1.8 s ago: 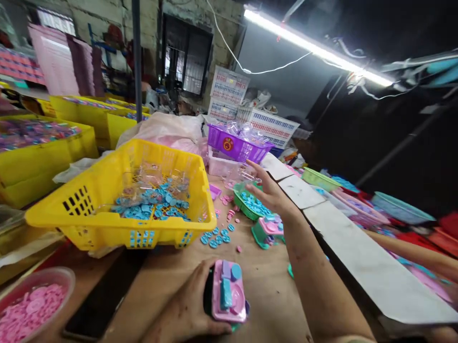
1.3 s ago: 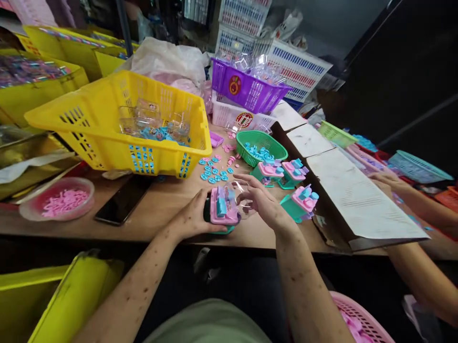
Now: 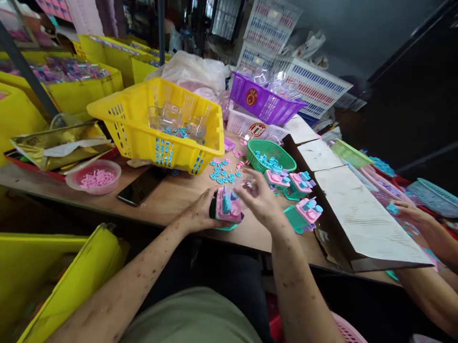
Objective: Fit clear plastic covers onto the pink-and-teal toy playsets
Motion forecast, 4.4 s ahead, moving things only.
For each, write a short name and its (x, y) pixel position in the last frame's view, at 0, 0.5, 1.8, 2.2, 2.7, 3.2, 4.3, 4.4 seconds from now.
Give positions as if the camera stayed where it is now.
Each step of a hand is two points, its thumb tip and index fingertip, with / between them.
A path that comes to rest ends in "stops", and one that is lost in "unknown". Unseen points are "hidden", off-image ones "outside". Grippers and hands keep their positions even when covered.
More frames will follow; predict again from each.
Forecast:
clear plastic cover: (247, 188) (225, 202) (222, 198) (220, 195) (226, 197) (228, 198) (239, 146) (238, 146)
right hand: (236, 184)/(238, 171) (221, 187)/(211, 181) (227, 193)/(215, 180) (222, 193)/(209, 180) (233, 193)/(223, 178) (223, 204)/(217, 184) (262, 151)/(252, 112) (260, 151)/(249, 111)

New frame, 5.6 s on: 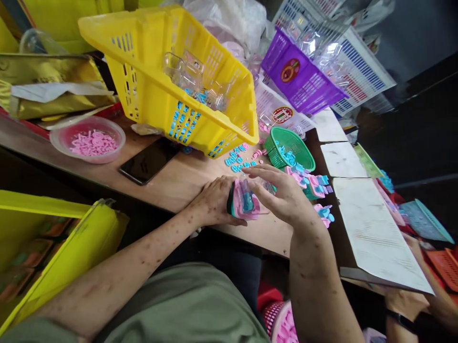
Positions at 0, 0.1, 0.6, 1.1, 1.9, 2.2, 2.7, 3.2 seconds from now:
pink-and-teal toy playset: (243, 199) (243, 200) (245, 201) (246, 200) (247, 201) (246, 201) (248, 200) (229, 198)
clear plastic cover: (252, 195) (251, 196) (250, 196) (249, 195) (249, 197) (248, 199) (248, 199) (235, 195)
left hand: (244, 225)/(241, 184) (244, 225)/(240, 184) (244, 226)/(239, 185) (244, 224)/(240, 187) (244, 224)/(240, 185) (243, 224)/(239, 186) (244, 224)/(241, 185) (235, 215)/(232, 179)
right hand: (246, 181)/(238, 171) (244, 181)/(236, 171) (242, 183)/(235, 171) (242, 185)/(236, 172) (243, 189)/(234, 173) (239, 191)/(232, 174) (249, 194)/(245, 175) (264, 188)/(264, 164)

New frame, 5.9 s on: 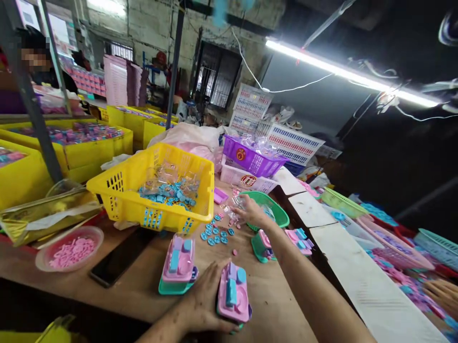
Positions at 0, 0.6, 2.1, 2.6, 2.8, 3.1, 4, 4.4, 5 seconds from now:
pink-and-teal toy playset: (233, 293) (232, 286) (230, 286) (230, 288) (231, 296) (232, 299) (238, 301) (242, 298) (245, 293)
clear plastic cover: hidden (223, 229) (263, 296) (263, 311) (279, 318) (278, 313) (249, 296) (240, 300) (227, 293)
left hand: (236, 337)/(231, 260) (237, 333)/(232, 258) (233, 328)/(227, 259) (231, 330)/(226, 259) (231, 331)/(225, 262) (230, 342)/(226, 264) outside/(232, 266) outside/(233, 265) (241, 340)/(234, 266)

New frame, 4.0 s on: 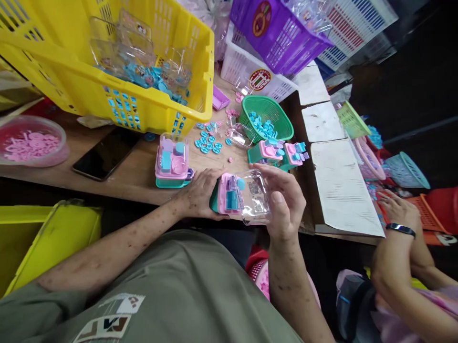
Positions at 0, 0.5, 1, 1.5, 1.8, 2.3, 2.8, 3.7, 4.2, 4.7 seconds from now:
pink-and-teal toy playset: (229, 194) (229, 194) (226, 193) (227, 191) (226, 191) (228, 192) (226, 188) (237, 214) (244, 204) (207, 175)
clear plastic cover: (253, 197) (240, 198) (225, 192) (223, 189) (222, 186) (222, 191) (226, 184) (246, 217) (254, 205) (212, 165)
left hand: (227, 220)/(228, 171) (229, 218)/(230, 170) (230, 215)/(230, 171) (230, 213)/(230, 170) (228, 213)/(228, 168) (228, 211)/(231, 171) (230, 210)/(232, 168) (233, 228)/(239, 183) (239, 223)/(245, 180) (201, 182)/(201, 152)
right hand: (271, 192)/(261, 172) (239, 187)/(236, 176) (228, 182)/(226, 173) (223, 179)/(223, 169) (219, 178)/(221, 167) (213, 179)/(218, 170) (221, 173)/(223, 164) (259, 216)/(237, 189) (263, 198)/(244, 190) unknown

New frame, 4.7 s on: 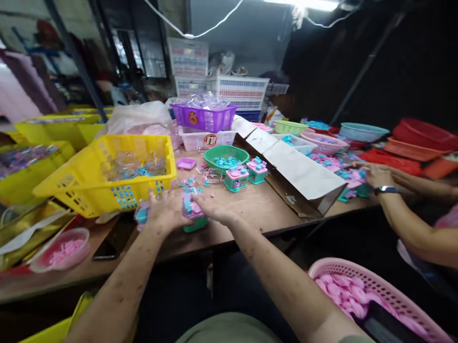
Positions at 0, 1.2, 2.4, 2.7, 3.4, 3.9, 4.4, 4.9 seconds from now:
pink-and-teal toy playset: (193, 212) (169, 209) stops
pink-and-teal toy playset: (236, 178) (229, 216) (231, 212) (232, 212) (232, 210) (231, 210) (232, 210) (224, 210)
clear plastic cover: (192, 201) (169, 200) stops
clear plastic cover: (213, 176) hidden (228, 202) (225, 204) (226, 201) (227, 203) (228, 206) (223, 204)
left hand: (191, 219)/(183, 198) (233, 231)/(216, 198) (236, 231)/(218, 198) (237, 232)/(219, 197) (238, 232)/(219, 197) (237, 231)/(220, 198) (237, 231)/(220, 199) (228, 224)/(205, 193)

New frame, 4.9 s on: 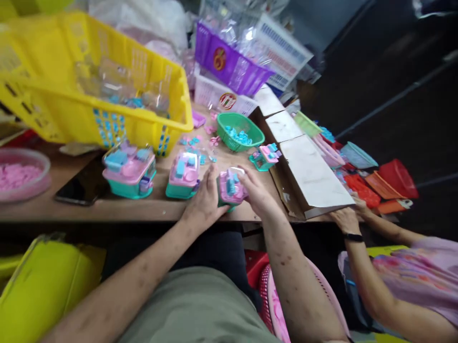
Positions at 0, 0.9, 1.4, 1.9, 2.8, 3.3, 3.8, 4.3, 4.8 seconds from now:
pink-and-teal toy playset: (231, 188) (202, 171) stops
pink-and-teal toy playset: (266, 157) (266, 157) (240, 196) (243, 198) (247, 197) stops
clear plastic cover: (233, 182) (204, 163) stops
clear plastic cover: hidden hidden hidden (283, 134) (251, 191) stops
left hand: (232, 204)/(223, 165) (232, 219)/(239, 192) (239, 213)/(234, 173) (242, 216)/(237, 175) (245, 218)/(240, 178) stops
right hand: (233, 173)/(233, 165) (277, 166)/(277, 160) (222, 159)/(221, 150) (301, 137)/(290, 133) (246, 180)/(242, 177) (239, 179)/(235, 177) (241, 184)/(232, 178) (242, 185)/(233, 178) (248, 183)/(240, 177)

